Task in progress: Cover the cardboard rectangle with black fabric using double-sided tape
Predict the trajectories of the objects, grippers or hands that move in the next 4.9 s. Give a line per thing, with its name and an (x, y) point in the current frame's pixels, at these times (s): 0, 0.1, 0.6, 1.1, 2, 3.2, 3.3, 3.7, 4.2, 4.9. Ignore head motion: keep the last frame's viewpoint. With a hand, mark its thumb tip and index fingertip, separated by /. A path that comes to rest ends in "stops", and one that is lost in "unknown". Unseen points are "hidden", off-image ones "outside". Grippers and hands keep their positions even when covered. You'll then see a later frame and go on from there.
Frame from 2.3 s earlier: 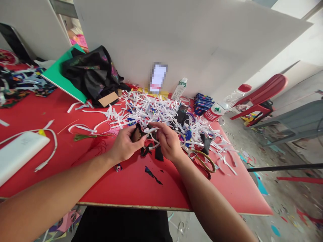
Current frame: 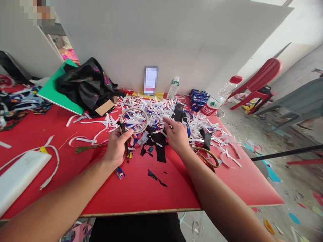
cardboard rectangle with black fabric: (125, 138) (126, 139) (131, 142) (133, 141) (134, 142) (139, 143) (137, 142) (144, 138) (147, 131) (142, 137)
roll of white double-sided tape: (134, 120) (136, 121) (143, 128) (141, 130) (145, 131) (151, 125) (156, 122) (162, 126) (166, 131) (152, 148)
left hand: (135, 129)/(130, 134) (136, 131)/(132, 136) (142, 134)/(139, 139) (143, 135)/(139, 136) (142, 144)/(141, 137) (151, 156)/(152, 134) (135, 143)/(150, 133) (140, 130)/(131, 130) (144, 135)/(140, 132) (148, 138)/(144, 137)
right hand: (165, 124)/(162, 119) (164, 127)/(162, 111) (153, 129)/(144, 130) (148, 134)/(143, 140) (148, 137)/(144, 141) (150, 136)/(151, 118) (153, 132)/(157, 113) (160, 123)/(158, 114) (161, 125)/(156, 123) (145, 138)/(144, 134)

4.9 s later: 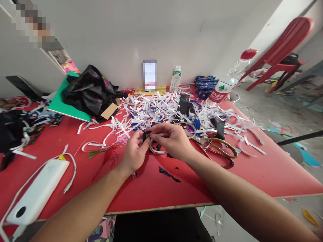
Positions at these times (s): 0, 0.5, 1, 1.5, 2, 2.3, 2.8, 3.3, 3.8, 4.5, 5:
cardboard rectangle with black fabric: (147, 135) (148, 129) (139, 122) (145, 127) (147, 127) (147, 126) (149, 130) (148, 139) stops
roll of white double-sided tape: (159, 145) (158, 140) (156, 146) (167, 127) (166, 125) (167, 125) (165, 136) (160, 145) (160, 144) (159, 144) (163, 144)
left hand: (154, 135)/(150, 135) (147, 130)/(146, 131) (137, 124)/(134, 125) (137, 127)/(137, 133) (142, 128)/(144, 132) (144, 129)/(145, 130) (147, 130)/(148, 134) (150, 132)/(144, 146) (149, 133)/(146, 145) (151, 132)/(148, 146) (148, 130)/(146, 142)
right hand: (151, 136)/(149, 133) (154, 131)/(155, 129) (152, 137)/(147, 139) (166, 120)/(161, 111) (166, 121)/(161, 120) (164, 123)/(160, 112) (157, 132)/(154, 135) (150, 132)/(151, 135) (150, 131)/(152, 134) (149, 131)/(150, 133) (154, 131)/(151, 119)

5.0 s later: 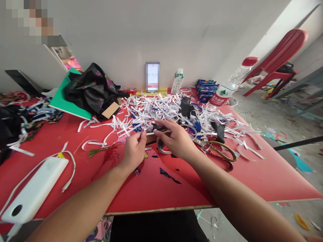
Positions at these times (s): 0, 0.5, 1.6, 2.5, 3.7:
roll of white double-sided tape: (165, 145) (171, 140) (170, 138) (174, 139) hidden
left hand: (150, 131)/(147, 142) (149, 130)/(146, 143) (144, 129)/(147, 133) (142, 128)/(145, 132) (145, 128)/(145, 136)
right hand: (156, 131)/(153, 120) (158, 130)/(159, 127) (162, 125)/(160, 123) (163, 126)/(162, 124) (165, 125)/(164, 130)

